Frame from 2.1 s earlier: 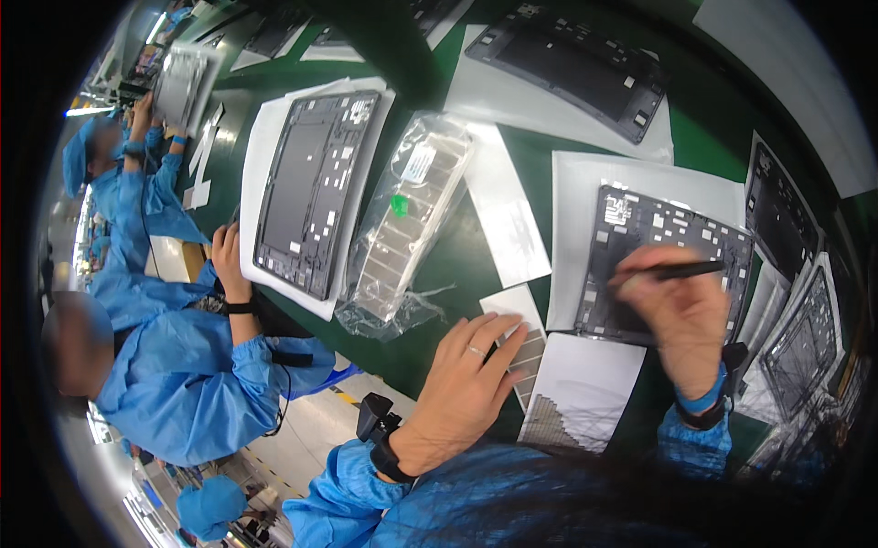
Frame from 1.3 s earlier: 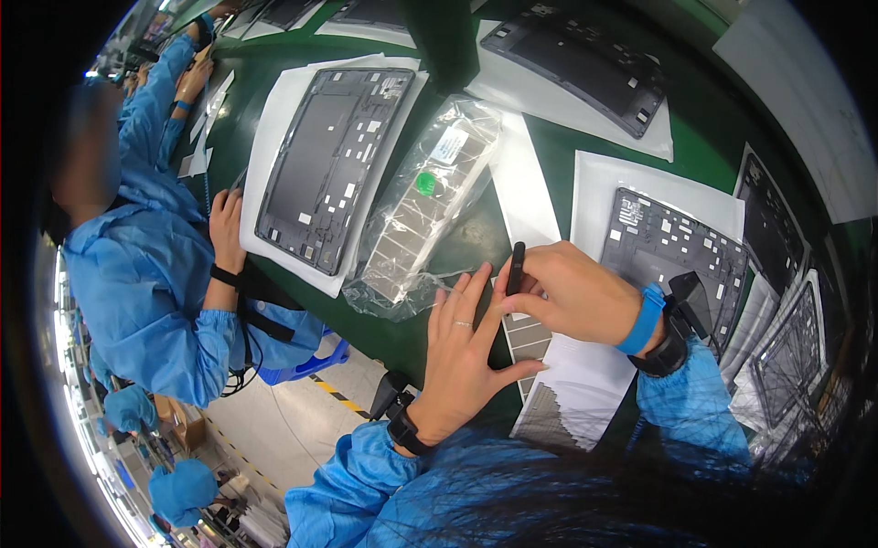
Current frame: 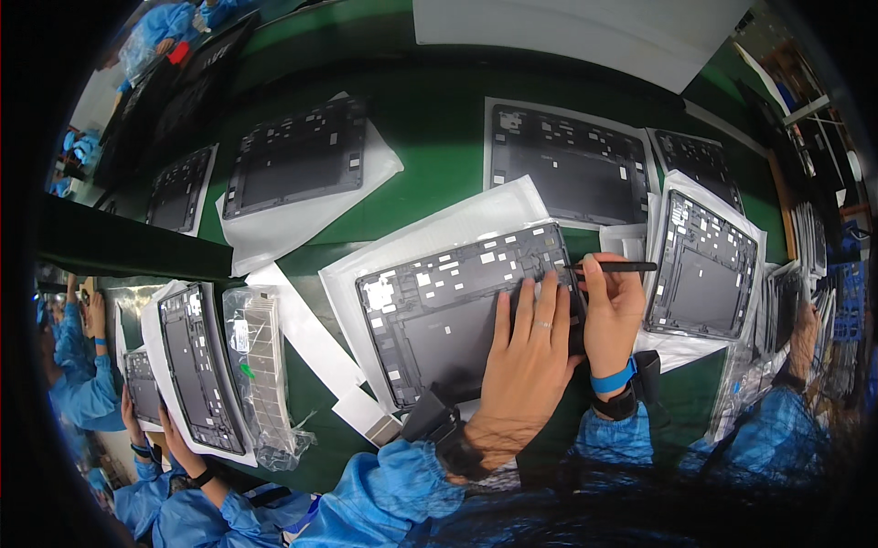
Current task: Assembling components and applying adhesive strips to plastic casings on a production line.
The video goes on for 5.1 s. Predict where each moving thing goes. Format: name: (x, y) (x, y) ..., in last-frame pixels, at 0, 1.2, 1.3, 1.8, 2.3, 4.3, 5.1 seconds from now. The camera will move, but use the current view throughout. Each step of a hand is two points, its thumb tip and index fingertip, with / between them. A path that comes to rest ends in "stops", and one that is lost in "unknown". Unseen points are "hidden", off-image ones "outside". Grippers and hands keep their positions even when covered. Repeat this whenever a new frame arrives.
black tweezers: (615, 266) (628, 260) (661, 242) hidden hidden (500, 454) (512, 235)
black tablet casing on foam sheet: (464, 315) (467, 311) (470, 308) (456, 316) (472, 249) (331, 173) (331, 173)
black tablet casing on foam sheet: (569, 164) (569, 164) (569, 164) (532, 157) (512, 69) (486, 304) (486, 302)
left hand: (575, 355)/(560, 291) (581, 348)/(567, 280) (588, 344)/(569, 276) (478, 403)/(472, 356) (424, 322)/(457, 287) (466, 491)/(447, 422) (493, 365)/(460, 296)
right hand: (588, 263)/(592, 258) (599, 257)/(604, 250) (635, 226)/(625, 215) (430, 175)/(441, 174) (485, 87)/(510, 88) (476, 461)/(483, 449) (484, 237)/(486, 235)

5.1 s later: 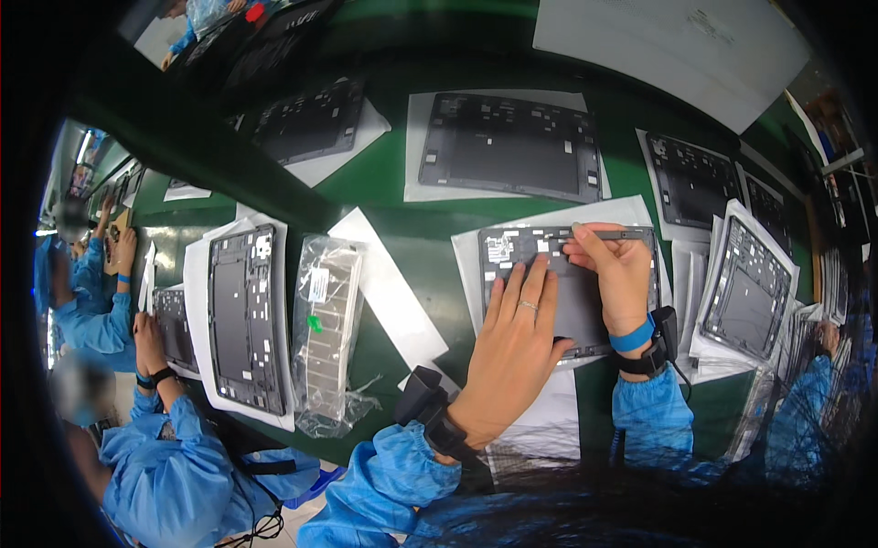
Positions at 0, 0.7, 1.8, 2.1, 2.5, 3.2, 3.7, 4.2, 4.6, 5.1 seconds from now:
black tweezers: (601, 234) (593, 235) (465, 352) (451, 352) (436, 361) (678, 277) (672, 273) (673, 276) (615, 213) (536, 148)
black tablet casing on foam sheet: (569, 290) (565, 291) (559, 283) (559, 283) (559, 283) (559, 289) (555, 286) (556, 287) (540, 288) (561, 291)
black tablet casing on foam sheet: (693, 181) (693, 181) (693, 181) (693, 181) (693, 181) (693, 181) (693, 181) (693, 181) (693, 181) (617, 154)
narrow sheet of gray adhesive pads: hidden hidden (458, 413) (461, 411) (456, 410) (427, 392) stops
left hand: (568, 351)/(553, 280) (570, 345)/(547, 271) (493, 430)/(446, 365) (494, 430)/(450, 366) (488, 432)/(450, 370) (623, 351)/(620, 289) (626, 339)/(634, 288) (625, 334)/(638, 281) (626, 322)/(628, 278) (559, 363)/(576, 326)
right hand: (579, 232)/(576, 231) (560, 230)/(562, 233) (461, 381)/(461, 362) (454, 380)/(450, 361) (448, 383)/(450, 365) (663, 266)/(670, 266) (653, 267)/(661, 266) (655, 267)/(663, 266) (675, 219)/(670, 215) (541, 160)/(552, 163)

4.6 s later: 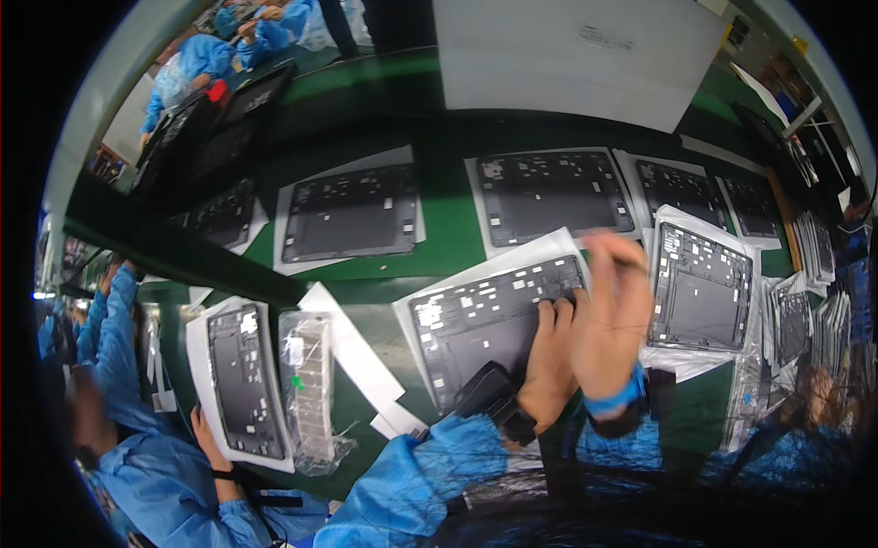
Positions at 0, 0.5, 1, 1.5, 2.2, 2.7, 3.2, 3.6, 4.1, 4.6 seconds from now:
black tweezers: (556, 248) (478, 200) (642, 162) (464, 433) (538, 445) (530, 452) (565, 333) (534, 293) (530, 295) (526, 298)
black tablet casing on foam sheet: (497, 329) (513, 330) (526, 266) (488, 207) stops
black tablet casing on foam sheet: (553, 192) (557, 188) (583, 156) (531, 313) (504, 342) (504, 342) (504, 342) (507, 333) stops
wide white sheet of small adhesive strips: (502, 459) (502, 459) (502, 459) (502, 459) (502, 459) (513, 453) (522, 448) stops
left hand: (587, 346)/(580, 305) (524, 393)/(533, 358) (533, 326)/(541, 295) (415, 287)/(447, 284) (475, 462)/(459, 407) unknown
right hand: (592, 249)/(590, 245) (483, 212)/(496, 211) (634, 192)/(652, 177) (482, 437)/(498, 429) (524, 452)/(519, 441) (510, 457)/(516, 449) (550, 328)/(549, 326) (506, 284)/(510, 290) (500, 290)/(507, 293) (500, 292)/(508, 295)

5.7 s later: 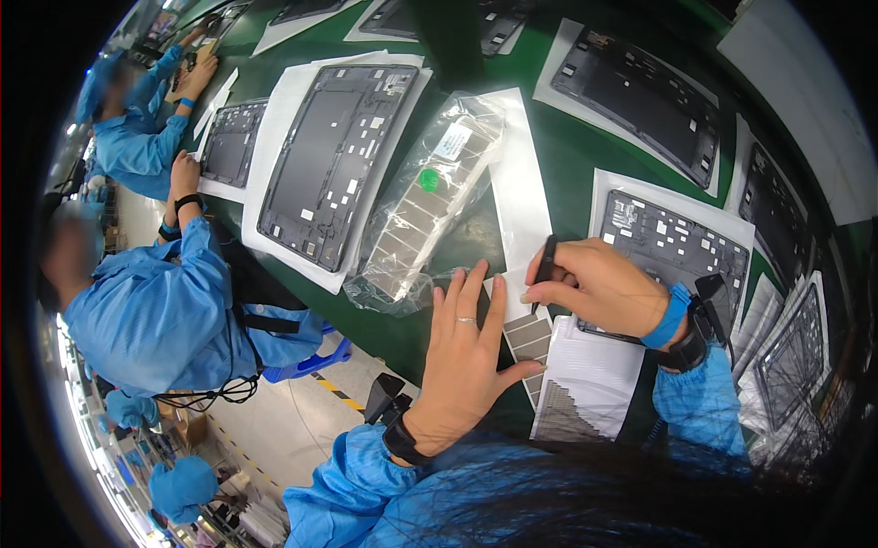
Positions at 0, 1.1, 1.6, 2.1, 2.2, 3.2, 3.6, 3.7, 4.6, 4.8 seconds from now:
black tweezers: (545, 269) (753, 314) (749, 312) (793, 337) (793, 311) (749, 124) (864, 316) (810, 344) (665, 328) (653, 370)
black tablet casing on foam sheet: (669, 267) (668, 277) (678, 272) (660, 271) (646, 266) (704, 259) (745, 184) stops
black tablet casing on foam sheet: (775, 212) (775, 212) (775, 212) (775, 212) (775, 212) (758, 118) (840, 198) (824, 244) (661, 260) (661, 260)
right hand: (532, 291)/(540, 280) (751, 298)/(746, 299) (744, 294)/(742, 296) (792, 311)/(786, 297) (777, 196)/(770, 188) (750, 134)/(752, 140) (846, 310)/(849, 313) (804, 349)/(811, 350) (653, 324)/(647, 314) (640, 372)/(643, 357)

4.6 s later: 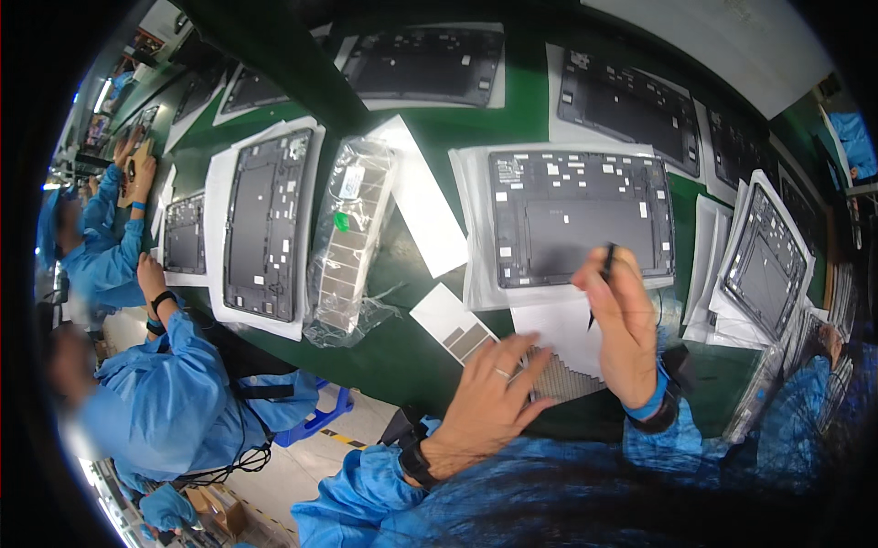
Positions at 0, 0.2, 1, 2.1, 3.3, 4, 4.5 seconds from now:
black tweezers: (602, 281) (614, 326) (598, 344) (610, 158) (632, 167) (448, 300) (668, 219)
narrow sheet of gray adhesive pads: (460, 333) (460, 333) (460, 333) (460, 333) (460, 333) (488, 358) (498, 376)
left hand: (549, 407)/(548, 348) (549, 393)/(540, 332) (549, 393)/(539, 331) (578, 258)/(552, 188) (572, 247)/(538, 167) (498, 371)/(443, 296) (563, 356)/(529, 278)
right hand: (587, 280)/(581, 273) (601, 331)/(600, 316) (585, 344)/(593, 338) (591, 146)/(596, 155) (625, 159)/(628, 153) (456, 326)/(457, 307) (639, 219)/(643, 214)

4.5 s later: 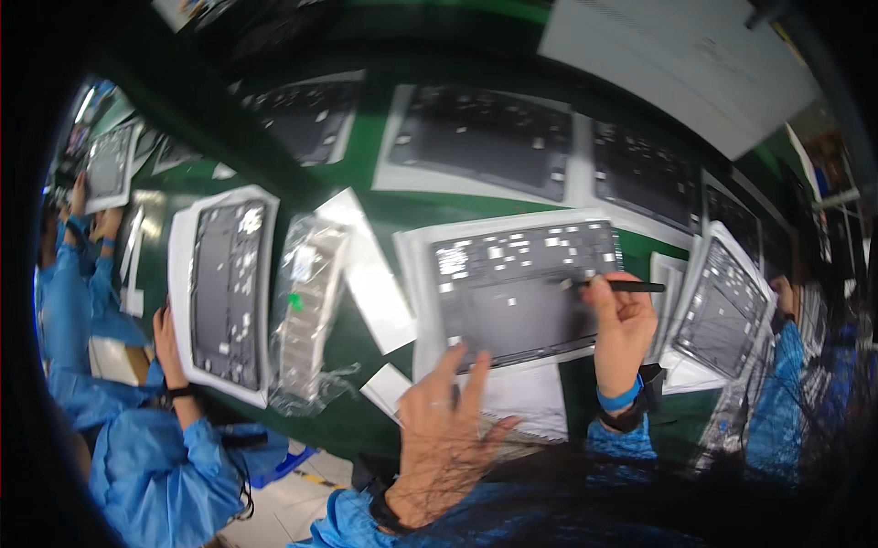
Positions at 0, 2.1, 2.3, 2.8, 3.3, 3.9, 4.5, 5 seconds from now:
black tweezers: (620, 286) hidden (540, 168) (538, 174) (573, 161) hidden hidden (559, 407)
black tablet casing on foam sheet: (528, 292) (511, 291) (534, 292) (533, 290) (571, 243) (561, 187) (549, 139) (549, 139)
black tablet casing on foam sheet: (645, 171) (645, 171) (645, 171) (631, 151) (651, 124) (645, 151) (600, 204) (553, 290)
left hand: (513, 423)/(477, 354) (584, 369)/(600, 310) (511, 381)/(525, 322) (487, 368)/(502, 331) (516, 303)/(535, 279) (528, 139)/(549, 152) (542, 201)/(545, 190) (475, 314)/(457, 274)
right hand: (590, 289)/(595, 282) (536, 185)/(574, 173) (527, 188)/(554, 174) (549, 176)/(556, 170) (586, 169)/(597, 153) (628, 223)/(638, 206) (574, 289)/(585, 254) (544, 410)/(544, 401)

